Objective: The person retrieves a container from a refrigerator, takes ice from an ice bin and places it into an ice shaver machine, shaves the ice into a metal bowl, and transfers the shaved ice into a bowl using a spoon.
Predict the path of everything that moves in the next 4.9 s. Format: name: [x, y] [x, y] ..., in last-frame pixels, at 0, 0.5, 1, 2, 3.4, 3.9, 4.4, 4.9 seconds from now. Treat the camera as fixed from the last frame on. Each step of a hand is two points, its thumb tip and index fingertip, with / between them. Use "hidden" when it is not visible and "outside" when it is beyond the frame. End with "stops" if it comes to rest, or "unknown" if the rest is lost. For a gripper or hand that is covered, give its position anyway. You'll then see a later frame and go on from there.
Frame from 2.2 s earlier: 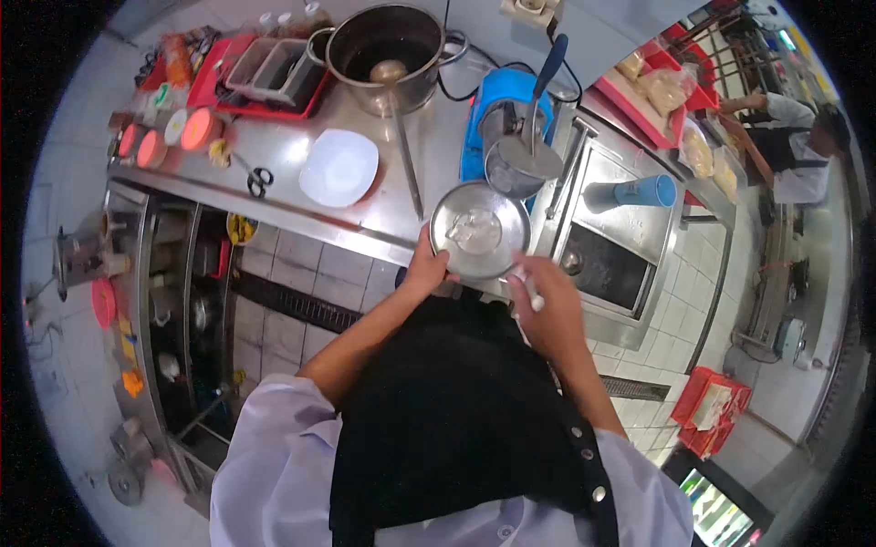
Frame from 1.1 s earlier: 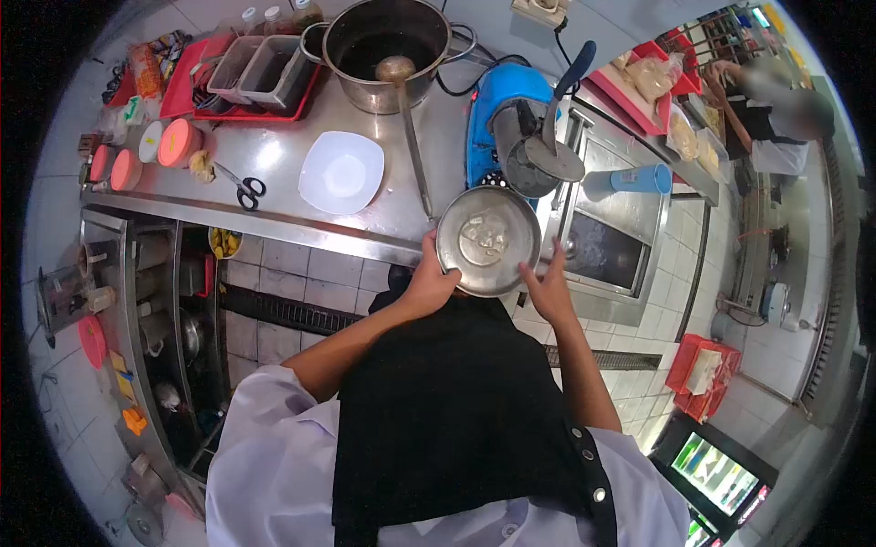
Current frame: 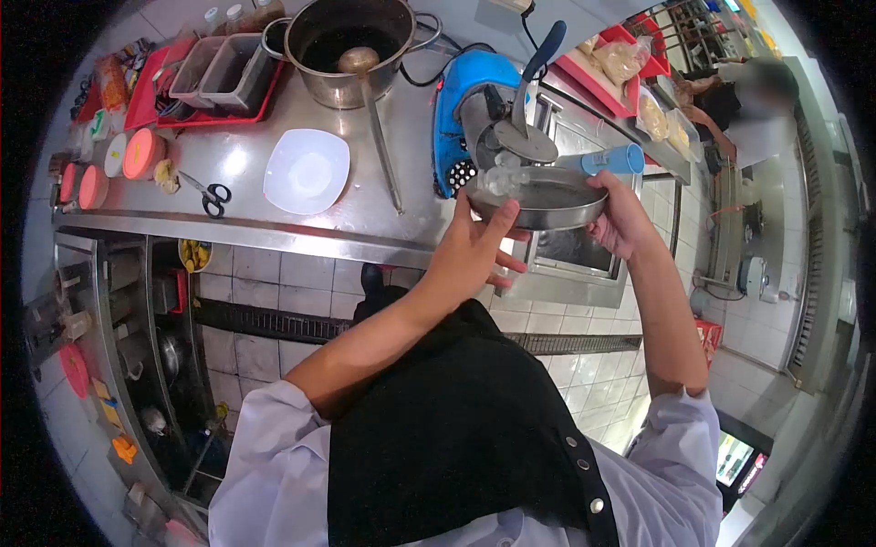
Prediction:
shallow metal bowl: [535, 197] [538, 192] [547, 181] [466, 229] [474, 179] [472, 180] [469, 183] [482, 190]
ice shaver press lid with dark blue handle: [521, 96] [521, 96] [521, 96] [521, 96] [519, 134] [509, 140] [492, 150] [492, 168]
left hand: [512, 199]/[496, 190] [511, 201]/[479, 178] [515, 183]/[492, 174] [425, 241]/[419, 202] [433, 185]/[443, 182] [434, 185]/[436, 181] [438, 187]/[431, 182] [448, 181]/[443, 181]
right hand: [593, 180]/[580, 187] [599, 171]/[583, 180] [607, 156]/[592, 166] [557, 210]/[562, 189] [536, 141]/[526, 148] [530, 164]/[518, 162] [522, 175]/[510, 170] [512, 159]/[508, 169]

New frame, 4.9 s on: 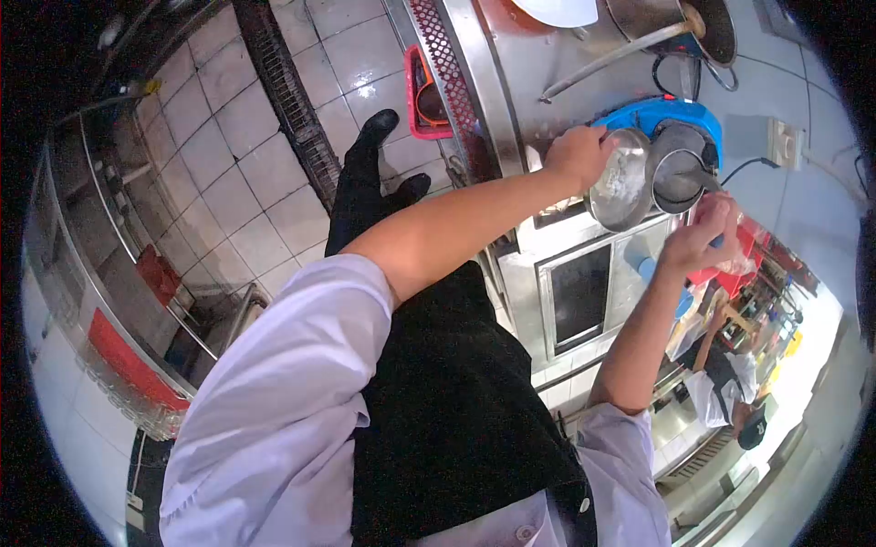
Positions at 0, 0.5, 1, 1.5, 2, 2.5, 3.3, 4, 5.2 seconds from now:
left hand: [616, 139]/[604, 134] [622, 126]/[610, 118] [614, 112]/[609, 100] [592, 163]/[573, 159] [600, 171]/[576, 165] [599, 189]/[575, 148] [604, 195]/[580, 178] [597, 169]/[593, 158] [597, 184]/[579, 171]
right hand: [725, 201]/[703, 200] [709, 205]/[695, 199] [728, 203]/[709, 204] [706, 206]/[693, 203] [696, 208]/[686, 206] [712, 206]/[693, 201] [713, 211]/[694, 209] [706, 209]/[691, 206] [724, 210]/[708, 229]

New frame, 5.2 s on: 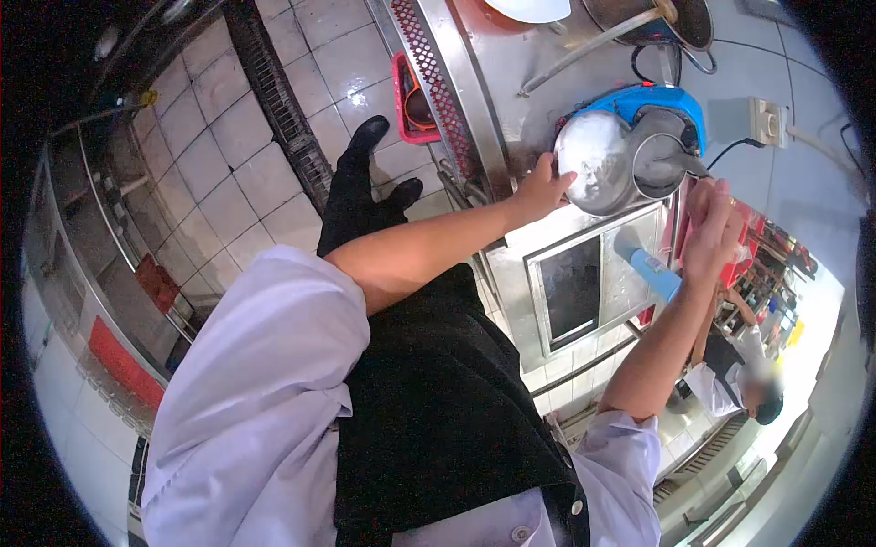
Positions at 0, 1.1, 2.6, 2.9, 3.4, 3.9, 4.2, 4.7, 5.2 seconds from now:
ice shaver press lid with dark blue handle: [693, 167] [662, 175] [721, 183] [718, 161] [722, 154] stops
metal ice scoop: hidden hidden [546, 259] [546, 259] [546, 259] [546, 259] [524, 239] [526, 242] [564, 277]
left hand: [579, 172]/[562, 162] [582, 162]/[575, 167] [575, 194]/[567, 156] [577, 190]/[569, 154] [577, 183]/[568, 154] [512, 159]/[516, 145] [542, 178]/[553, 160] [543, 146]/[545, 139] [663, 221]/[681, 209]
right hand: [705, 184]/[690, 205] [639, 185]/[628, 198] [777, 187]/[743, 190] [796, 149]/[775, 147] [761, 168]/[766, 181] [553, 272]/[553, 276] [537, 244]/[543, 247] [524, 264]/[527, 258] [564, 289]/[566, 285]

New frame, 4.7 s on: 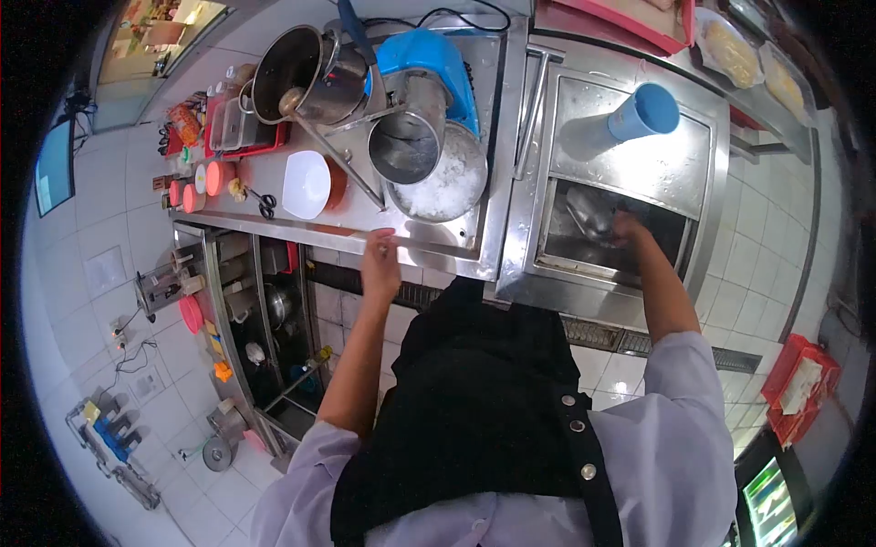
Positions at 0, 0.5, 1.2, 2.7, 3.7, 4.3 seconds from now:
metal ice scoop: [591, 215] [624, 214] [603, 204] [448, 244] [604, 247] [504, 273]
scoopful of ice cubes: hidden hidden [574, 220] [465, 199] hidden hidden
left hand: [393, 235]/[392, 229] [417, 190]/[396, 170] [415, 327]/[414, 325] [407, 265]/[385, 217] [412, 186]/[394, 148] [440, 166]/[393, 126]
right hand: [608, 232]/[613, 221] [637, 222]/[639, 215] [595, 185]/[601, 178] [475, 248]/[467, 223] [626, 246]/[625, 252] [323, 29]/[349, 16]

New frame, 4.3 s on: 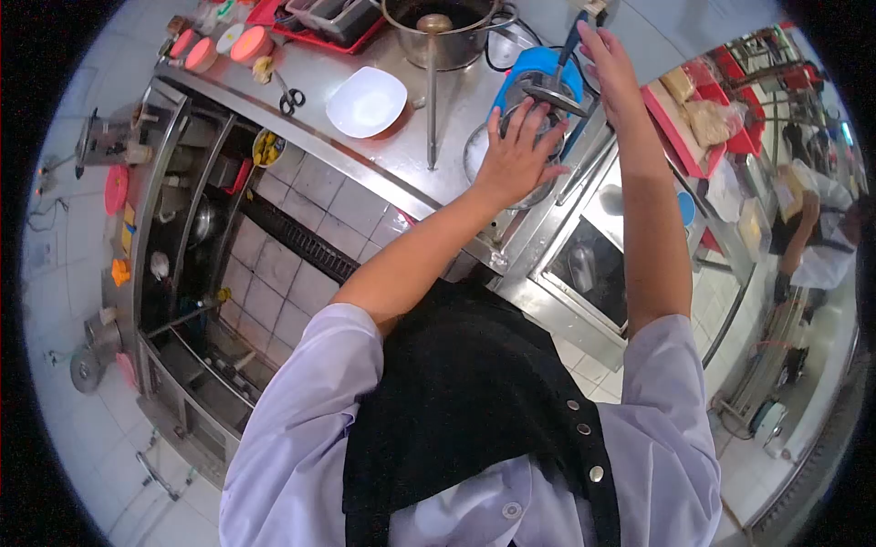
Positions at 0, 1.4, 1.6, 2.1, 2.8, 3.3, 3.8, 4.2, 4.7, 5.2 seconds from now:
ice shaver press lid with dark blue handle: [563, 62] [538, 95] [539, 98] [536, 101] [522, 102] [512, 106] stops
left hand: [567, 168]/[565, 121] [481, 171]/[477, 173] [481, 172]/[474, 169] [489, 185]/[469, 166] [466, 146]/[472, 147] [473, 143]/[476, 144] [472, 159]/[471, 167] [481, 183]/[477, 185] [479, 175]/[474, 172] [494, 191]/[479, 177]
right hand: [586, 26]/[583, 27] [566, 52]/[554, 80] [565, 63]/[555, 91] [561, 75]/[549, 97] [542, 94]/[535, 109] [531, 100]/[524, 117] [529, 109]/[521, 119] [526, 116]/[514, 117] [542, 99]/[528, 109] [523, 121]/[512, 118]

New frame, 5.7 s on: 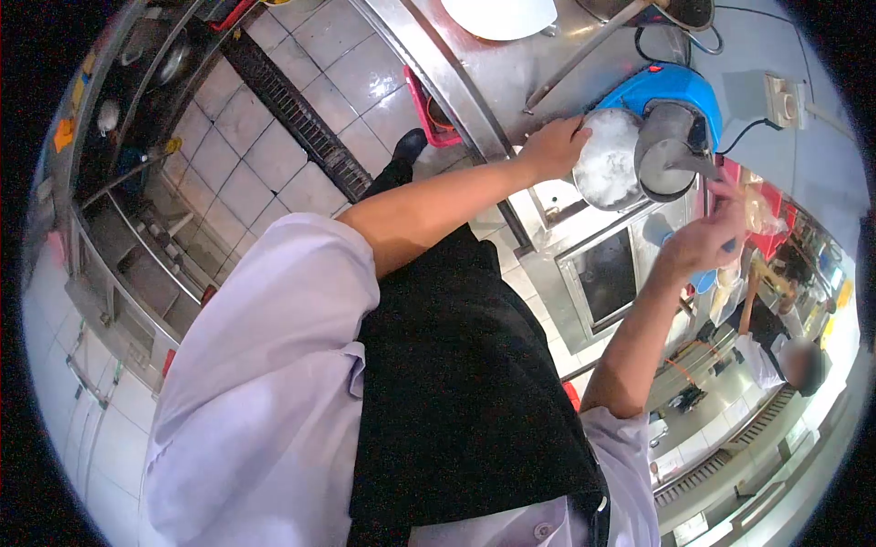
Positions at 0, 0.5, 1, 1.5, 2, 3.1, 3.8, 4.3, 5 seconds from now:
ice shaver press lid with dark blue handle: [712, 172] [703, 173] [691, 180] [711, 176] [699, 177] [712, 176] [687, 171] [709, 172] [710, 176]
left hand: [589, 128]/[584, 123] [586, 142]/[576, 130] [582, 135]/[569, 129] [594, 153]/[575, 138] [592, 192]/[581, 175] [601, 142]/[574, 117] [591, 183]/[572, 151] [579, 163]/[570, 151] [600, 138]/[583, 131]
right hand: [738, 202]/[712, 179] [720, 203]/[700, 177] [700, 204]/[685, 179] [723, 206]/[696, 197] [702, 204]/[680, 194] [725, 207]/[704, 211] [678, 201]/[662, 194] [720, 203]/[698, 207] [719, 209]/[698, 205]

